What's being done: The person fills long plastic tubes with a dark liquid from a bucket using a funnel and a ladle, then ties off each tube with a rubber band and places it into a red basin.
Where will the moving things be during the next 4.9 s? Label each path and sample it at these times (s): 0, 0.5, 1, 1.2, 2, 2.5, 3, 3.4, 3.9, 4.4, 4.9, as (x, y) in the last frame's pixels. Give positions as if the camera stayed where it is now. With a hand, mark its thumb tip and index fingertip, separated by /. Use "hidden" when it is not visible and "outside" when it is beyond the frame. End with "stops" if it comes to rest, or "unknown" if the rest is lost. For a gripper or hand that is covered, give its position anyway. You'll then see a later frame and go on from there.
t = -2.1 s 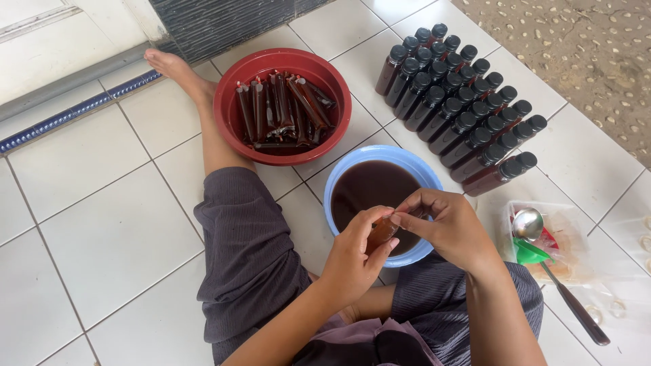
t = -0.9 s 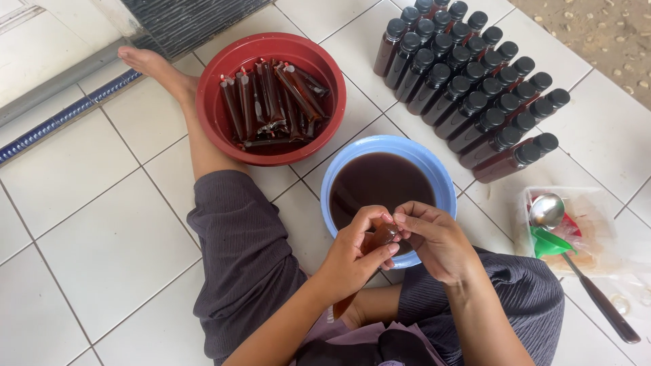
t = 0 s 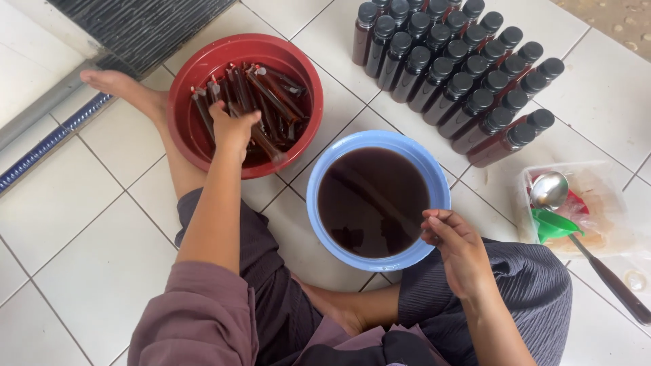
filled plastic tube: (254, 133) (226, 153) (241, 153) stops
long clear plastic tube: hidden hidden hidden hidden outside (456, 198) (447, 201) (362, 226) (372, 235) (377, 241) (381, 240)
green funnel: (554, 225) (554, 225) (554, 225) (554, 225) (554, 225) (554, 225) (554, 225) (554, 225) (554, 225) (564, 200) (421, 218)
left hand: (260, 113)/(226, 107) (275, 145)/(256, 143) (303, 175)/(298, 167) (357, 227)/(357, 217) (410, 263)/(415, 257) (421, 252)/(400, 209) (378, 226)/(400, 247) (358, 206)/(375, 205) (372, 224)/(372, 223) (387, 239)/(381, 237) (388, 246)/(380, 240)
right hand: (433, 219)/(425, 213) (420, 243)/(417, 238) (586, 218)/(579, 210) (565, 207)/(565, 202) (648, 178)/(649, 176) (468, 195)/(461, 196) (445, 209)/(440, 211) (385, 296)/(354, 299) (536, 238)/(522, 211) (569, 225)/(585, 219) (433, 243)/(437, 237)

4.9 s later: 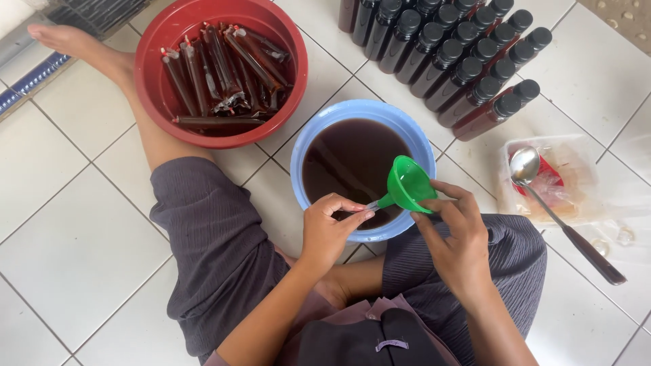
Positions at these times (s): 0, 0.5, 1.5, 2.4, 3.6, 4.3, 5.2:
green funnel: (407, 186) (399, 193) (385, 194) (342, 180) (340, 172) (337, 173) (355, 156)
metal ladle with dark handle: (556, 219) (556, 219) (556, 219) (540, 218) (401, 189) (431, 189) (546, 134)
left hand: (373, 215)/(365, 210) (373, 214)/(366, 208) (377, 218)/(370, 207) (340, 206)/(328, 211) (337, 190)/(333, 183) (337, 188)/(333, 180) (350, 179)/(346, 169)
right hand: (418, 211)/(423, 205) (409, 218)/(406, 213) (400, 224)/(408, 200) (548, 247)/(569, 245) (415, 209)/(421, 198) (475, 194)/(471, 196) outside/(644, 150)

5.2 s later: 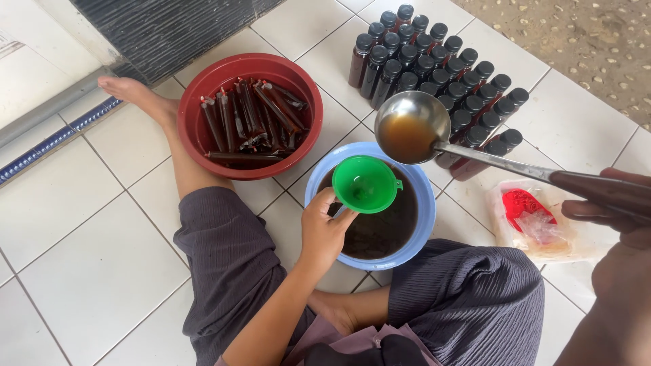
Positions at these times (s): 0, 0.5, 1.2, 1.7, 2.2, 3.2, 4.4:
green funnel: (364, 184) (374, 171) (373, 158) (368, 147) (363, 155) (363, 162) (375, 161)
metal ladle with dark handle: (519, 167) (508, 176) (485, 209) (510, 191) (413, 215) (506, 178) (521, 164)
left hand: (359, 204)/(356, 196) (372, 183)/(371, 177) (369, 172)/(369, 166) (363, 169)/(364, 163) (355, 176)/(357, 170) (356, 183)/(357, 178) (370, 172)/(372, 169)
right hand: outside/(600, 181) outside/(622, 200) (555, 317)/(556, 288) (535, 288)/(527, 265) (424, 243)/(423, 237) (644, 184)/(587, 182) outside/(644, 193)

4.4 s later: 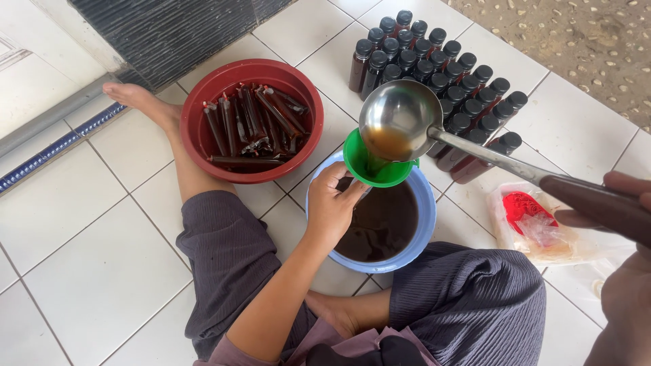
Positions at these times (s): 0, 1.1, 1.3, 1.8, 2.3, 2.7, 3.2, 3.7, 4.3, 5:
green funnel: (375, 166) (368, 144) (366, 147) (362, 152) (362, 156) (366, 154) (368, 154) stops
metal ladle with dark handle: (519, 169) (521, 192) (439, 200) (427, 216) (484, 193) (531, 153) (520, 158) (519, 159) stops
left hand: (370, 176)/(372, 173) (360, 170)/(360, 166) (358, 172)/(359, 167) (354, 174)/(356, 170) (355, 179)/(358, 175) (359, 177)/(364, 172) (364, 171)/(367, 171) stops
right hand: outside/(642, 197) (568, 309)/(559, 271) (460, 237)/(455, 230) (461, 230)/(455, 231) (584, 201)/(551, 207) outside/(629, 157) outside/(621, 163) outside/(632, 176) outside/(626, 181) outside/(625, 182)

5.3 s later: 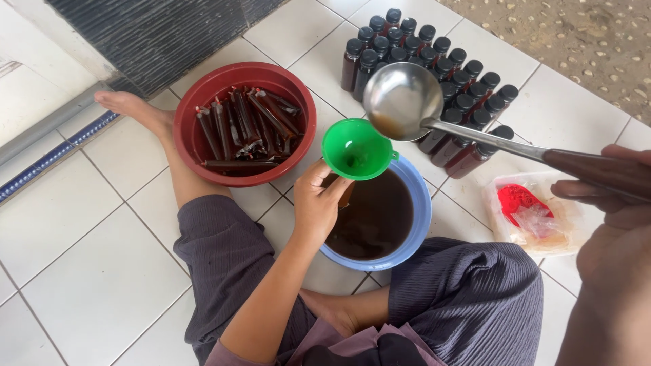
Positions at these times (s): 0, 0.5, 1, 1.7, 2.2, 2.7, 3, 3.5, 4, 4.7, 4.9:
long clear plastic tube: (345, 198) (349, 203) (358, 199) (360, 204) (360, 185) (373, 194) (386, 200) (368, 197) (373, 195) (359, 216) (373, 230)
green funnel: (357, 149) (332, 166) (327, 167) (354, 167) (384, 135) (552, 242) (532, 210) stops
metal ladle with dark handle: (524, 150) (450, 198) (574, 239) (543, 249) stops
left hand: (353, 171)/(354, 162) (339, 187)/(336, 178) (343, 188)/(338, 190) (359, 185)/(356, 178) (361, 174)/(363, 168) (374, 184)/(380, 178) (390, 189)/(394, 187) (372, 190)/(367, 175) (383, 187)/(387, 187) (350, 169)/(359, 178) (362, 172)/(365, 181)
right hand: outside/(619, 155) (468, 221)/(464, 216) (611, 288)/(597, 281) (484, 212)/(491, 193) (402, 164)/(409, 150) (551, 230)/(565, 233) (422, 211)/(425, 192) (375, 194)/(376, 190) (374, 198)/(381, 180) (355, 245)/(360, 236) (380, 246)/(357, 246)

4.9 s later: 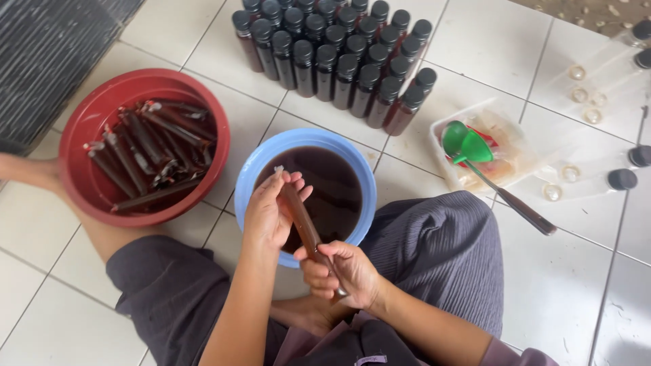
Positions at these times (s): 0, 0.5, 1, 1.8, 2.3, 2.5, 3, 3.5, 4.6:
long clear plastic tube: (307, 232) (298, 216) (310, 214) (304, 228) (313, 226) (319, 239) (291, 266) (263, 308) (261, 308)
red rubber band: hidden hidden hidden hidden (504, 118) (476, 120) (299, 214) (276, 252) (244, 268)
left hand: (279, 171)/(286, 180) (266, 172)/(277, 180) (268, 174)/(279, 178) (275, 196)/(289, 193) (290, 197)/(301, 191) (308, 201)/(320, 194) (292, 227)/(296, 225) (254, 254)/(262, 253) (207, 268)/(225, 260)
right hand: (317, 248)/(295, 255) (321, 242)/(316, 227) (329, 240)/(334, 229) (486, 139)/(479, 141) (508, 121)/(509, 124) (480, 124)/(476, 119) (304, 223)/(300, 209) (295, 250)/(289, 253) (267, 252)/(280, 264)

